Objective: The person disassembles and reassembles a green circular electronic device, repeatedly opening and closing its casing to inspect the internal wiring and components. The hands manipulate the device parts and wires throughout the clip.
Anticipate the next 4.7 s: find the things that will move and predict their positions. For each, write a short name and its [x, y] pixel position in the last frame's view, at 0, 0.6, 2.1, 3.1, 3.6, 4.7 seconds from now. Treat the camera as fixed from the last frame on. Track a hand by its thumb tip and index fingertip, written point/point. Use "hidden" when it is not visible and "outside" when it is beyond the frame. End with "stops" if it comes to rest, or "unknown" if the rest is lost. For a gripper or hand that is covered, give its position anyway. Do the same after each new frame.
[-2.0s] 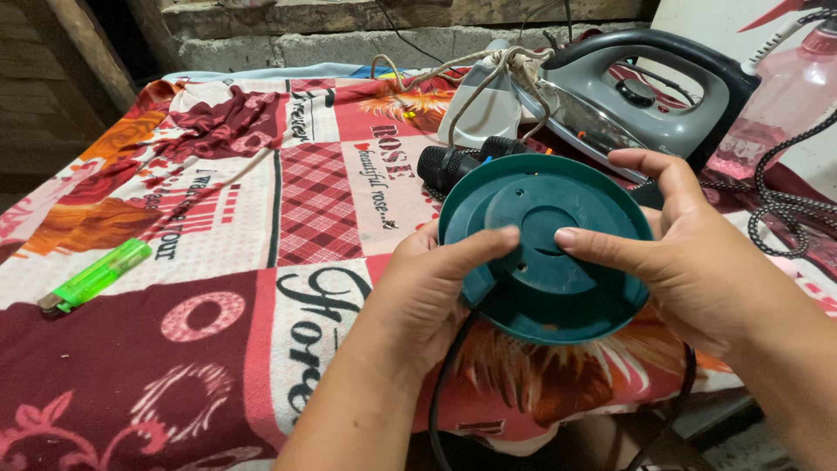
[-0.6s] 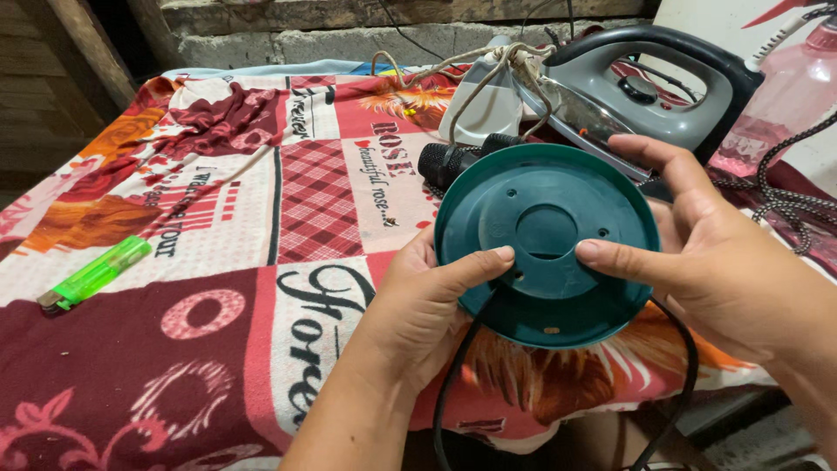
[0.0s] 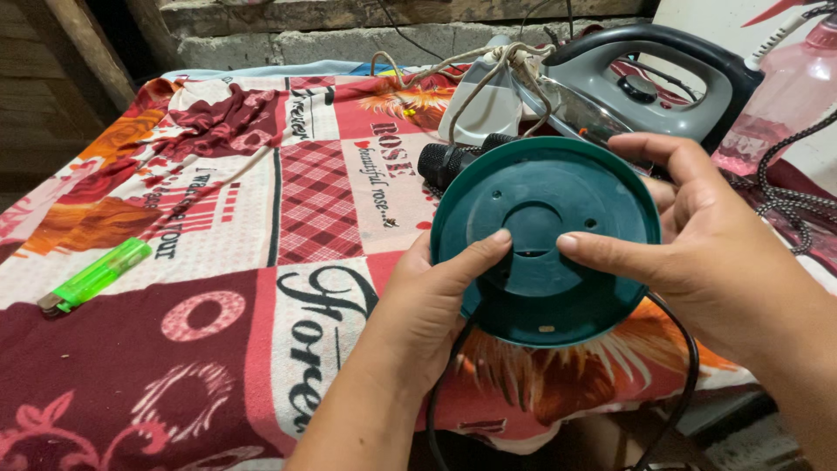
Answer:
green round kettle base with black cord: [544, 243] [547, 228] [549, 257] [548, 310] [517, 304] [528, 295]
small green round cover: [536, 232] [514, 210] [523, 238] [535, 285] [411, 197] [400, 233]
left hand: [502, 240]/[488, 223] [509, 208]/[502, 198] [568, 250]/[488, 208] [582, 352]/[449, 191] [459, 206]/[355, 191] [476, 279]/[390, 268]
right hand: [575, 247]/[607, 146] [564, 208]/[534, 187] [603, 251]/[580, 238] [543, 277]/[534, 246] [568, 240]/[568, 215] [544, 288]/[524, 251]

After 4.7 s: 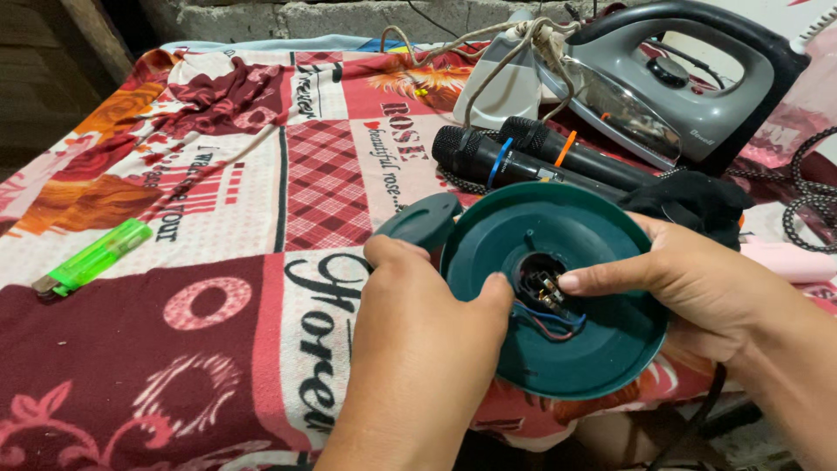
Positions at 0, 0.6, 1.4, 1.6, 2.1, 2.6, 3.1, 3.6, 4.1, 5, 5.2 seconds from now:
green round kettle base with black cord: [553, 290] [581, 275] [585, 268] [587, 268] [590, 267] [580, 270] [587, 278] [595, 282] [582, 281] [567, 280] [569, 284]
small green round cover: [418, 222] [440, 228] stops
left hand: [501, 273]/[407, 259] [556, 269]/[523, 234] [525, 251]/[526, 235] [535, 274]/[512, 262] [531, 278]/[517, 252] [569, 250]/[520, 232] [555, 254]/[532, 228] [562, 250]/[536, 213] [565, 253]/[540, 217] [560, 268]/[520, 228] [568, 282]/[530, 223]
right hand: [569, 283]/[546, 242] [653, 232]/[611, 236] [642, 258]/[605, 255] [650, 253]/[602, 248] [661, 257]/[623, 246] [638, 256]/[599, 248] [654, 263]/[620, 259] [665, 269]/[628, 268] [645, 264]/[602, 262] [587, 276]/[568, 241] [591, 278]/[575, 244]

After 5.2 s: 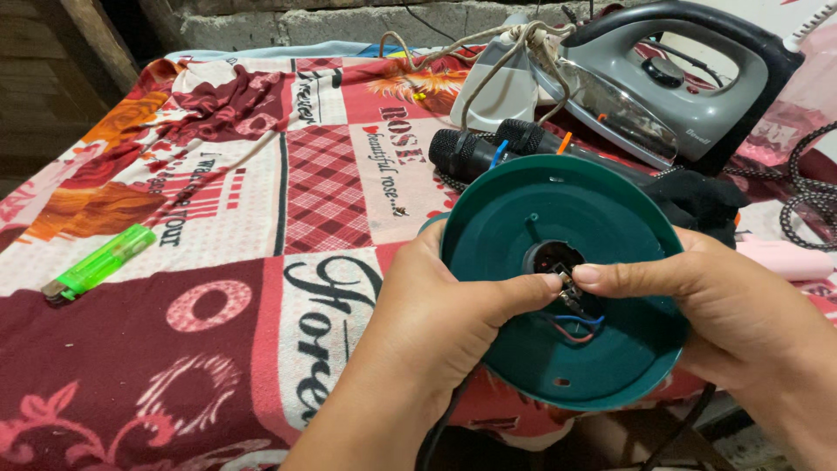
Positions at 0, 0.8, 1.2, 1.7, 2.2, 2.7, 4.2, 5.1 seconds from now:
green round kettle base with black cord: [562, 283] [564, 284] [554, 290] [535, 297] [531, 295] [534, 300] [541, 329] [540, 301]
left hand: [558, 281]/[522, 222] [548, 272]/[519, 225] [547, 277]/[518, 243] [519, 282]/[497, 248] [519, 271]/[493, 249] [514, 280]/[501, 261] [513, 351]/[456, 276] [509, 329]/[456, 250]
right hand: [585, 277]/[569, 243] [587, 260]/[565, 243] [577, 265]/[554, 247] [551, 263]/[528, 250] [554, 280]/[526, 251] [558, 281]/[532, 248] [526, 257]/[552, 228] [544, 279]/[501, 229]

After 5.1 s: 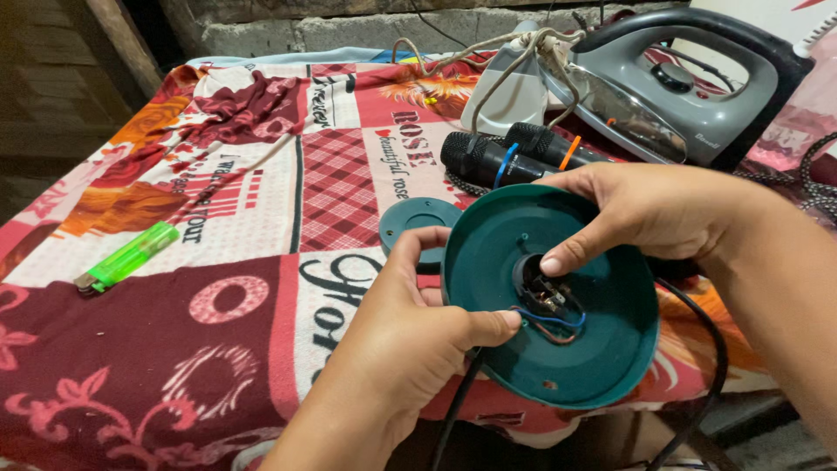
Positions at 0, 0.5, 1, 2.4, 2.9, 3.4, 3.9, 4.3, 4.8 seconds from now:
green round kettle base with black cord: [549, 297] [555, 298] [566, 295] [581, 301] [580, 303] [577, 306] [581, 306] [583, 305] [576, 314]
left hand: [518, 323]/[466, 246] [522, 304]/[468, 237] [540, 276]/[496, 248] [549, 289]/[520, 259] [545, 304]/[527, 270] [554, 306]/[534, 265] [523, 299]/[516, 278] [527, 312]/[514, 258] [517, 323]/[508, 284]
right hand: [553, 275]/[511, 226] [556, 281]/[529, 221] [575, 277]/[548, 219] [585, 270]/[565, 205] [580, 271]/[559, 212] [590, 299]/[557, 214] [592, 295]/[563, 214] [594, 291]/[566, 209] [585, 299]/[548, 229]

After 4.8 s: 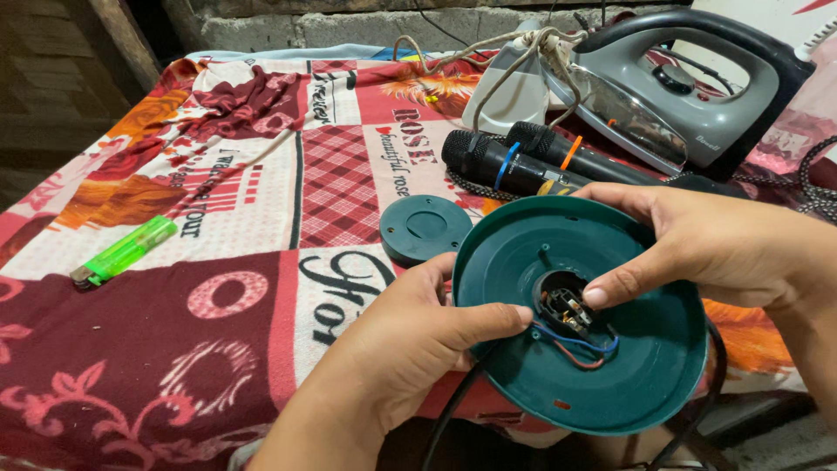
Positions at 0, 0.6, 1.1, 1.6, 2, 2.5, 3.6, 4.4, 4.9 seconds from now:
green round kettle base with black cord: [581, 314] [579, 311] [558, 316] [553, 318] [565, 311] [565, 309] [573, 295] [582, 287] [588, 285]
small green round cover: [425, 226] [425, 226] [425, 226] [452, 210] [568, 128] [568, 259] [585, 265] [593, 264] [600, 257]
left hand: [522, 322]/[512, 283] [500, 265]/[513, 290] [473, 274]/[487, 301] [475, 277]/[495, 300] [480, 269]/[505, 295] [491, 252]/[513, 275] [505, 245]/[529, 276] [520, 301]/[533, 282] [524, 303]/[541, 283]
right hand: [590, 299]/[553, 229] [586, 240]/[573, 195] [448, 197]/[448, 153] [447, 203]/[442, 186] [595, 99]/[568, 98] [601, 217]/[575, 206] [575, 347]/[562, 209] [583, 338]/[575, 205] [592, 332]/[590, 199]

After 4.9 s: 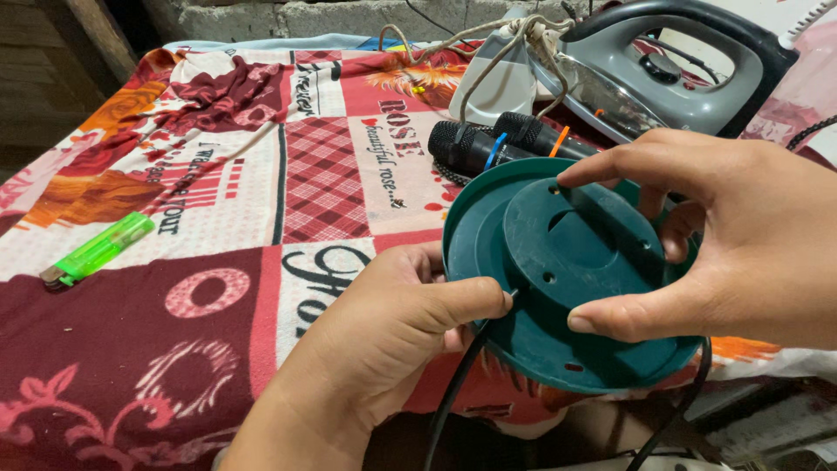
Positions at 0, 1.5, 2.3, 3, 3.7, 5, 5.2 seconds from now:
green round kettle base with black cord: [570, 277] [574, 278] [565, 276] [566, 272] [538, 288] [550, 268] [547, 265]
small green round cover: [581, 249] [580, 239] [575, 249] [572, 245] [542, 265] [548, 241] [549, 237]
left hand: [505, 296]/[523, 275] [507, 290]/[514, 272] [512, 281]/[522, 267] [508, 283]/[527, 261] [485, 288]/[496, 271] [520, 222]/[521, 229] [521, 223]/[521, 229]
right hand: [575, 324]/[573, 190] [578, 303]/[588, 197] [585, 328]/[574, 202] [583, 325]/[572, 199] [545, 330]/[548, 244] [576, 271]/[532, 223] [580, 278]/[535, 222]

